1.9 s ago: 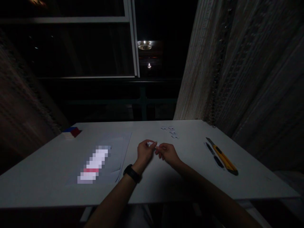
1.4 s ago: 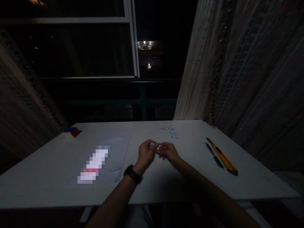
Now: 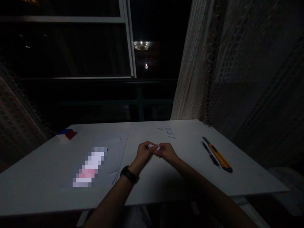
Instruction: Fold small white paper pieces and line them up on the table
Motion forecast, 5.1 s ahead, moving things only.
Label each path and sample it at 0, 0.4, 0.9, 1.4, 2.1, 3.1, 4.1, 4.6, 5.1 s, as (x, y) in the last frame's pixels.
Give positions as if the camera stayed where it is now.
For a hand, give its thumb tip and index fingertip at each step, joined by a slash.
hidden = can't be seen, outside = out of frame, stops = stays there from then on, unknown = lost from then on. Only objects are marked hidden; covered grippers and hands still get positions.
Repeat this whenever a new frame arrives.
left hand: (158, 147)/(156, 147) (160, 150)/(158, 148) (158, 149)/(157, 147) (158, 149)/(157, 146) (151, 140)/(154, 147) (154, 145)/(155, 147) (151, 140)/(154, 140) (156, 146)/(155, 143) (155, 146)/(154, 143)
right hand: (154, 152)/(159, 152) (156, 156)/(157, 155) (154, 154)/(156, 153) (155, 155)/(157, 154) (162, 145)/(158, 141) (153, 154)/(152, 141) (155, 149)/(153, 145) (157, 147)/(155, 148) (158, 149)/(155, 148)

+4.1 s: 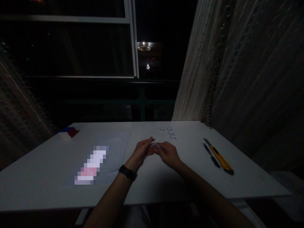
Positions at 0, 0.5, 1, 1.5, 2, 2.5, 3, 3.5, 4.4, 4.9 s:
left hand: (153, 140)/(155, 141) (157, 146)/(156, 143) (157, 146)/(156, 143) (156, 147)/(156, 144) (158, 150)/(155, 146) (156, 151)/(154, 146) (155, 151)/(153, 147) (158, 149)/(156, 148) (155, 146)/(155, 144) (156, 147)/(157, 144)
right hand: (156, 149)/(154, 145) (158, 147)/(157, 149) (159, 149)/(157, 148) (160, 150)/(157, 147) (158, 147)/(157, 148) (157, 147)/(159, 150) (157, 148)/(154, 147) (159, 146)/(156, 145) (159, 148)/(155, 143) (160, 143)/(158, 149)

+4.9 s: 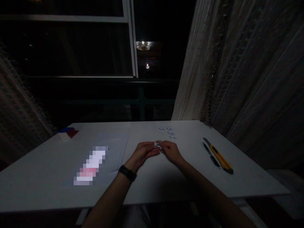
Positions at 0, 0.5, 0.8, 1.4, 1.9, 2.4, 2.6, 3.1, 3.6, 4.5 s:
right hand: (160, 143)/(158, 149) (160, 144)/(156, 142) (157, 148)/(156, 142) (159, 148)/(157, 148) (158, 148)/(156, 150) (156, 151)/(157, 148) (156, 153)/(159, 145) (155, 155)/(156, 147) (157, 150)/(158, 144) (158, 147)/(160, 146)

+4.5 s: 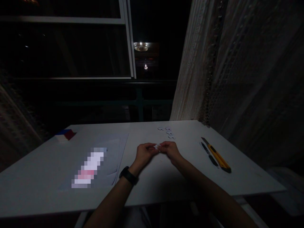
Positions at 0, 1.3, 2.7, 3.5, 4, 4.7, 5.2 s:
small white folded paper: (157, 147) (157, 148) (157, 147) (157, 153) (157, 153) (157, 150) (157, 146)
right hand: (157, 148)/(159, 147) (156, 147)/(158, 148) (159, 141)/(159, 154) (154, 150)/(160, 156) (156, 146)/(159, 155) (157, 145)/(160, 154) (161, 142)/(159, 139)

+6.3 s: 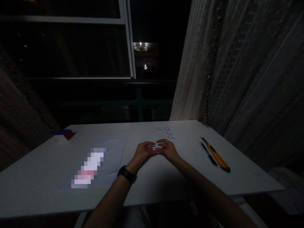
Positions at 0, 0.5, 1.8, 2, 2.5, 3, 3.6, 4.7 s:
left hand: (158, 153)/(155, 145) (153, 149)/(151, 144) (155, 146)/(154, 142) (157, 149)/(155, 142) (154, 147)/(153, 143) (154, 147)/(154, 143) (155, 148)/(155, 145) (158, 151)/(156, 148)

